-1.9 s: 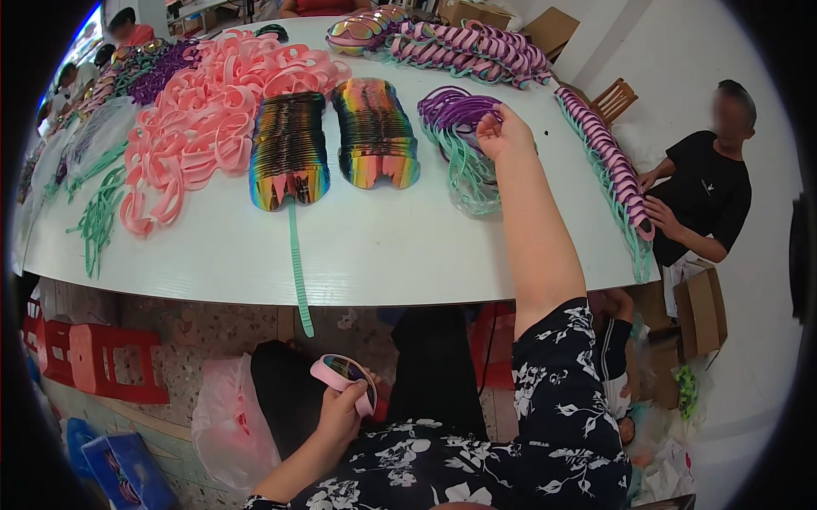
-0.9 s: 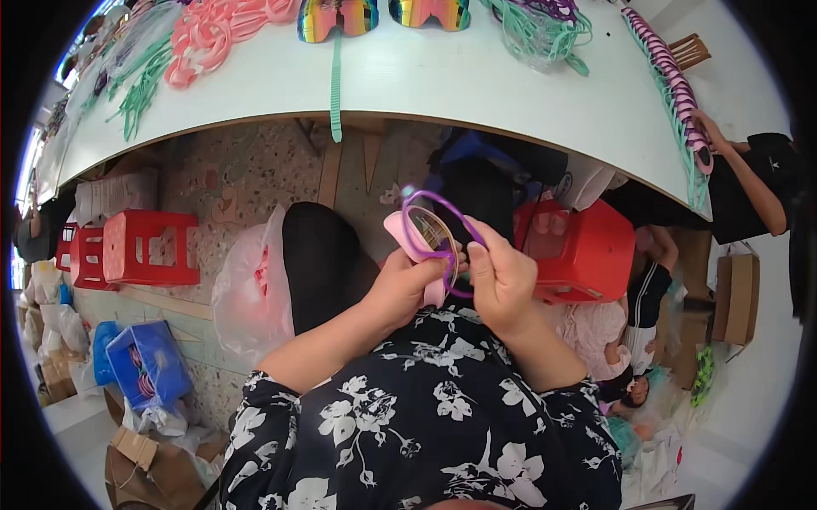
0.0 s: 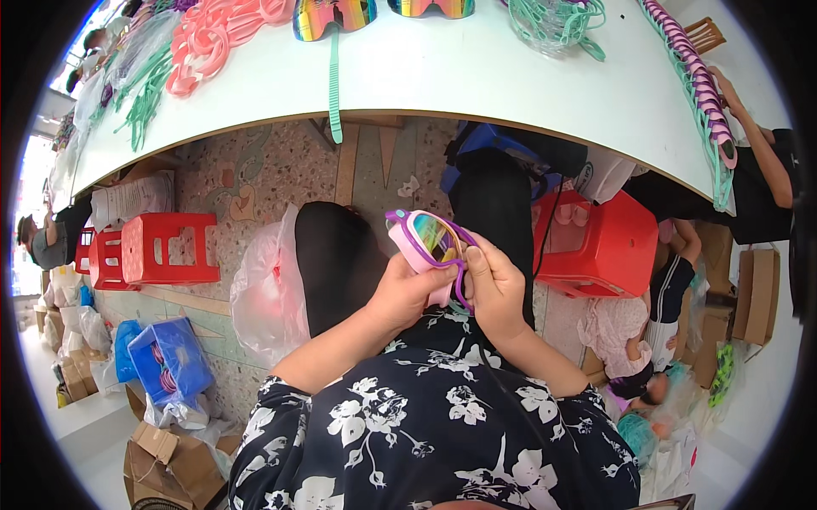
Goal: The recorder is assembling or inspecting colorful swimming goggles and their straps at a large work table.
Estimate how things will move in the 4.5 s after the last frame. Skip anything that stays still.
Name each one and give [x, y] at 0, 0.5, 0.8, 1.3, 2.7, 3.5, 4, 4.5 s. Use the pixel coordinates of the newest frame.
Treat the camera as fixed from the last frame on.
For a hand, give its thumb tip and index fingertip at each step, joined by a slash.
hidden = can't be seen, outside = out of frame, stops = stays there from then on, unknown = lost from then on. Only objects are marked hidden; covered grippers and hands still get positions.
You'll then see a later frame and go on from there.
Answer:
mirrored goggle lens with pink seal: [428, 245] [417, 222] [489, 245] [488, 260] [488, 271] [498, 269] [490, 265] [496, 267]
purple goggle frame with green strap: [440, 252] [420, 226] [486, 246] [491, 257] [491, 265] [500, 264] [492, 260] [498, 263]
left hand: [453, 265]/[453, 238] [433, 228]/[440, 214] [452, 266]/[452, 231] [494, 254]/[489, 222] [477, 258]/[477, 249] [491, 248]/[488, 249] [473, 278]/[462, 270] [485, 274]/[468, 270]
right hand: [468, 254]/[459, 234] [466, 242]/[464, 242] [511, 231]/[513, 218] [510, 240]/[518, 222] [500, 270]/[500, 246] [516, 243]/[512, 247] [493, 282]/[510, 256] [497, 283]/[516, 259]

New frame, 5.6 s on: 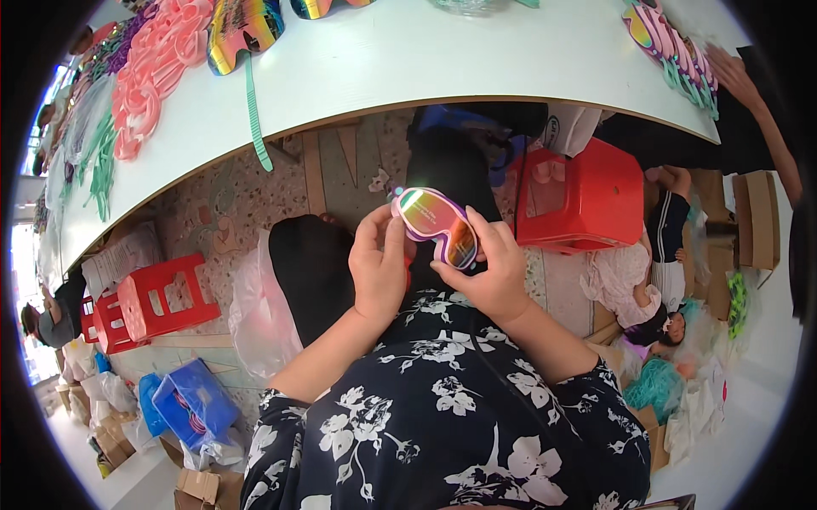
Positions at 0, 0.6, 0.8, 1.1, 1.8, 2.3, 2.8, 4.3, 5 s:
mirrored goggle lens with pink seal: [438, 222] [448, 239] [458, 251] [457, 260] [465, 262] [462, 248] [457, 245] [439, 281] [439, 285]
purple goggle frame with green strap: [437, 226] [449, 243] [457, 250] [457, 255] [465, 256] [461, 247] [456, 246] [440, 283] [439, 288]
left hand: [397, 218]/[397, 206] [421, 230]/[424, 211] [438, 237]/[441, 219] [447, 241]/[443, 233] [457, 240]/[451, 242] [437, 239]/[435, 243] [436, 258]/[434, 249] [437, 296]/[423, 257] [431, 309]/[425, 290]
right hand: [443, 264]/[471, 209] [456, 268]/[471, 226] [472, 235]/[467, 220] [466, 238]/[466, 237] [467, 243]/[465, 237] [462, 264]/[470, 221] [456, 259]/[462, 216] [450, 301]/[450, 260] [450, 301]/[454, 273]

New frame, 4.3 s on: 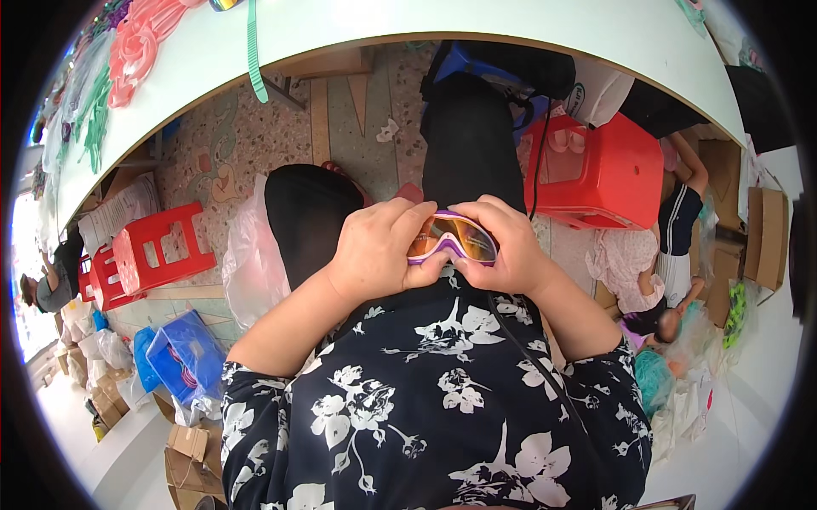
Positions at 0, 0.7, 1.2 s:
left hand: [442, 252]/[431, 207] [435, 267]/[430, 245] [439, 270]/[431, 209]

